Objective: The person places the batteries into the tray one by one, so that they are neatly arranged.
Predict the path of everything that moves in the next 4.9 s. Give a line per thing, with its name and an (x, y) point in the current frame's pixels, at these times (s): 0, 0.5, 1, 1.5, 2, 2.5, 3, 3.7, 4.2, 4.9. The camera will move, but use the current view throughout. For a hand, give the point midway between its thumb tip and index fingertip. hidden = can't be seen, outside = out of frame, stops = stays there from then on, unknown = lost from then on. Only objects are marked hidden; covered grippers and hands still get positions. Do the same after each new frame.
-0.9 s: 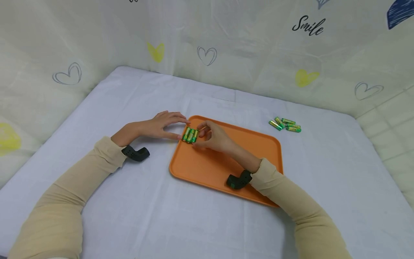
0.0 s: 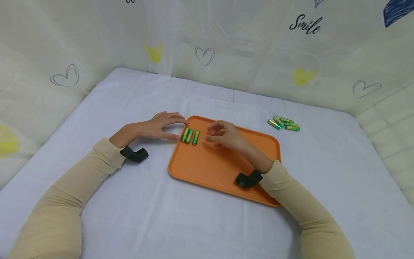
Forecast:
right hand: (213, 134) (224, 133) (239, 127) (261, 120) (278, 121) (293, 123) (297, 124) stops

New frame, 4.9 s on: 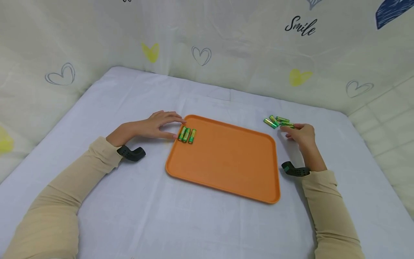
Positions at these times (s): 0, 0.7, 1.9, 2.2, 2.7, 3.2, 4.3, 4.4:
green and gold battery: (287, 127) (274, 122) (237, 126) (228, 129) (210, 138) (201, 138) (195, 136) (195, 136)
right hand: (294, 126) (280, 121) (244, 125) (234, 129) (216, 138) (206, 138) (200, 136) (200, 136)

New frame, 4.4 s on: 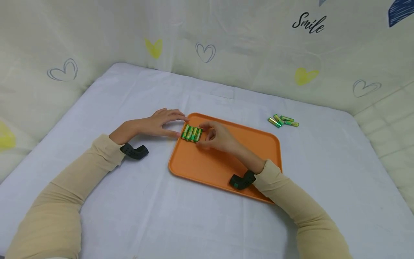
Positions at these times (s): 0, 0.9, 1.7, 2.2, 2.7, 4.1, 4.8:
right hand: (204, 135) (220, 134) (244, 129) (265, 122) (279, 121) (300, 122) (299, 123)

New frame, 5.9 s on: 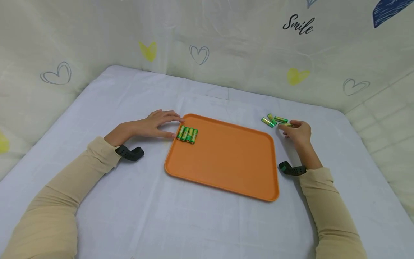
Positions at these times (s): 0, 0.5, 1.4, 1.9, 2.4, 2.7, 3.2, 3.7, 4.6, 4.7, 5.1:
green and gold battery: (285, 124) (282, 124) (264, 119) (255, 120) (241, 123) (232, 126) (217, 132) (206, 135) (198, 137) stops
right hand: (291, 123) (289, 122) (271, 118) (260, 118) (247, 122) (238, 125) (222, 131) (210, 136) (202, 137) stops

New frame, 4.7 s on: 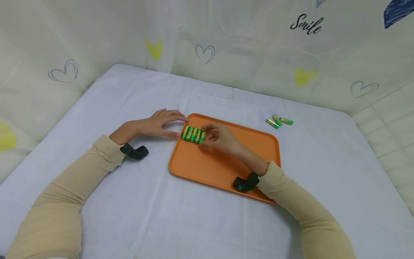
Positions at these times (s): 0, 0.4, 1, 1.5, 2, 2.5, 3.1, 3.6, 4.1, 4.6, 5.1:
right hand: (207, 136) (208, 137) (221, 139) (232, 137) (248, 127) (268, 122) (287, 121) (295, 122) stops

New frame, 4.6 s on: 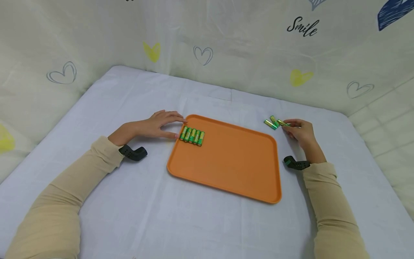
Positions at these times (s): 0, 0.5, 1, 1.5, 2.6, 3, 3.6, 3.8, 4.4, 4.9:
green and gold battery: (284, 124) (284, 124) (284, 124) (276, 121) (254, 125) (246, 127) (231, 133) (227, 134) (219, 138) (212, 139)
right hand: (290, 124) (291, 125) (290, 124) (283, 122) (262, 126) (255, 128) (239, 134) (234, 135) (226, 139) (219, 140)

